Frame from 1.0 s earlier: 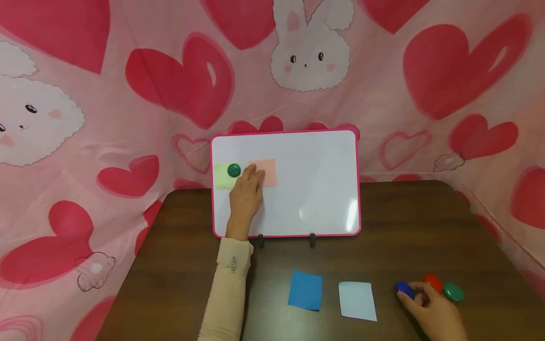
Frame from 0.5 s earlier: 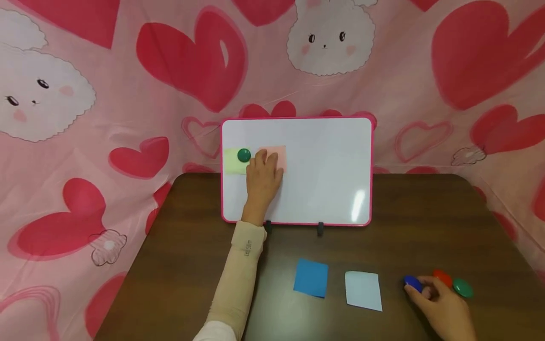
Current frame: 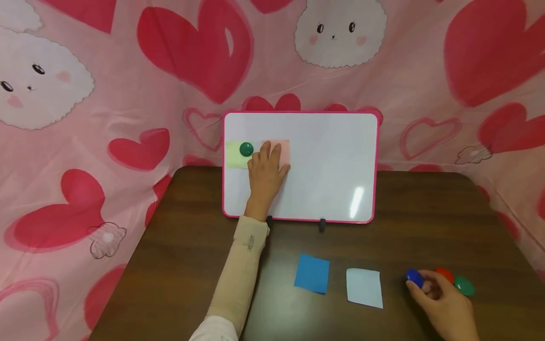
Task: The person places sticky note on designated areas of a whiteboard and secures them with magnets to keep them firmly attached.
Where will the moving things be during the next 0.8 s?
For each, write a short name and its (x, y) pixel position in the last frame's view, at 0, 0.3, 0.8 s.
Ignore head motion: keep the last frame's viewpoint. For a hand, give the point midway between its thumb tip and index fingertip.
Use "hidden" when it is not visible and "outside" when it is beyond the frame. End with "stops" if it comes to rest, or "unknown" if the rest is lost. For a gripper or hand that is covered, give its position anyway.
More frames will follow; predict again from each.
blue round magnet: (415, 278) (404, 255) (354, 196)
right hand: (417, 281) (404, 262) (355, 200)

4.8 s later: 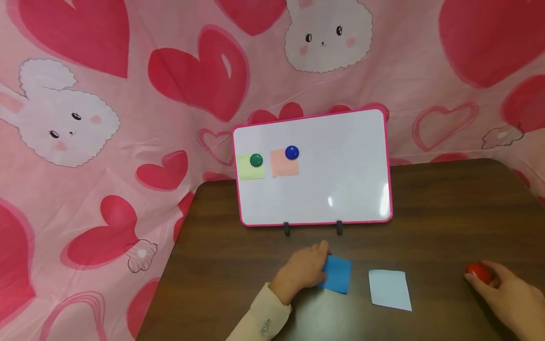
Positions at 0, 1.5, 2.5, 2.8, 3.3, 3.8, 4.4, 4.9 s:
dark blue sticky note: (336, 274) (313, 219) (320, 171) (320, 163) (321, 160) stops
red round magnet: (479, 273) (468, 271) stops
left hand: (328, 268) (304, 206) (308, 170) (310, 163) (310, 158) stops
right hand: (484, 272) (473, 271) stops

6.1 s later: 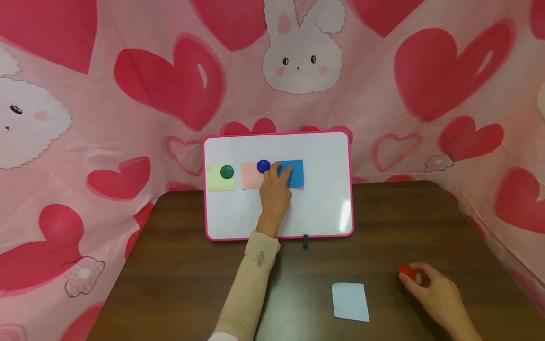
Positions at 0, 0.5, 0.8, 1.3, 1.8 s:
red round magnet: (407, 273) (359, 228) (340, 198) (309, 168) (299, 166)
right hand: (407, 275) (359, 231) (339, 199) (307, 169) (297, 166)

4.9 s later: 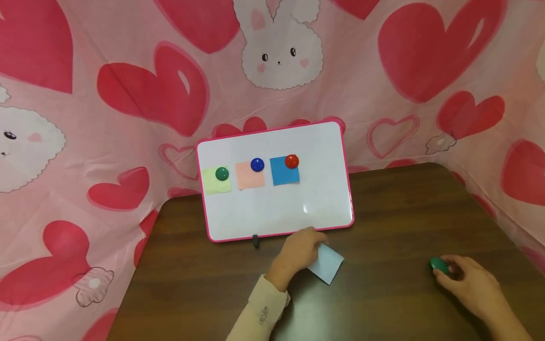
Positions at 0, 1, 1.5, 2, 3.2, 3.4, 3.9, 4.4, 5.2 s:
pale blue sticky note: (326, 263) (326, 225) (328, 207) (327, 185) (321, 165) stops
left hand: (323, 247) (318, 215) (320, 199) (319, 182) (313, 171) (312, 169) stops

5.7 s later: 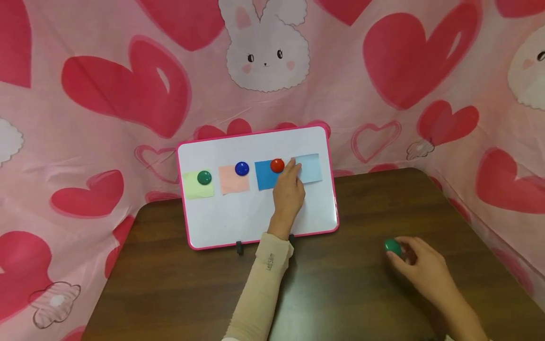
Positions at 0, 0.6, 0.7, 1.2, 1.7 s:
green round magnet: (393, 247) (333, 176) (326, 170) (315, 161) hidden
right hand: (394, 249) (333, 178) (328, 172) (317, 163) unknown

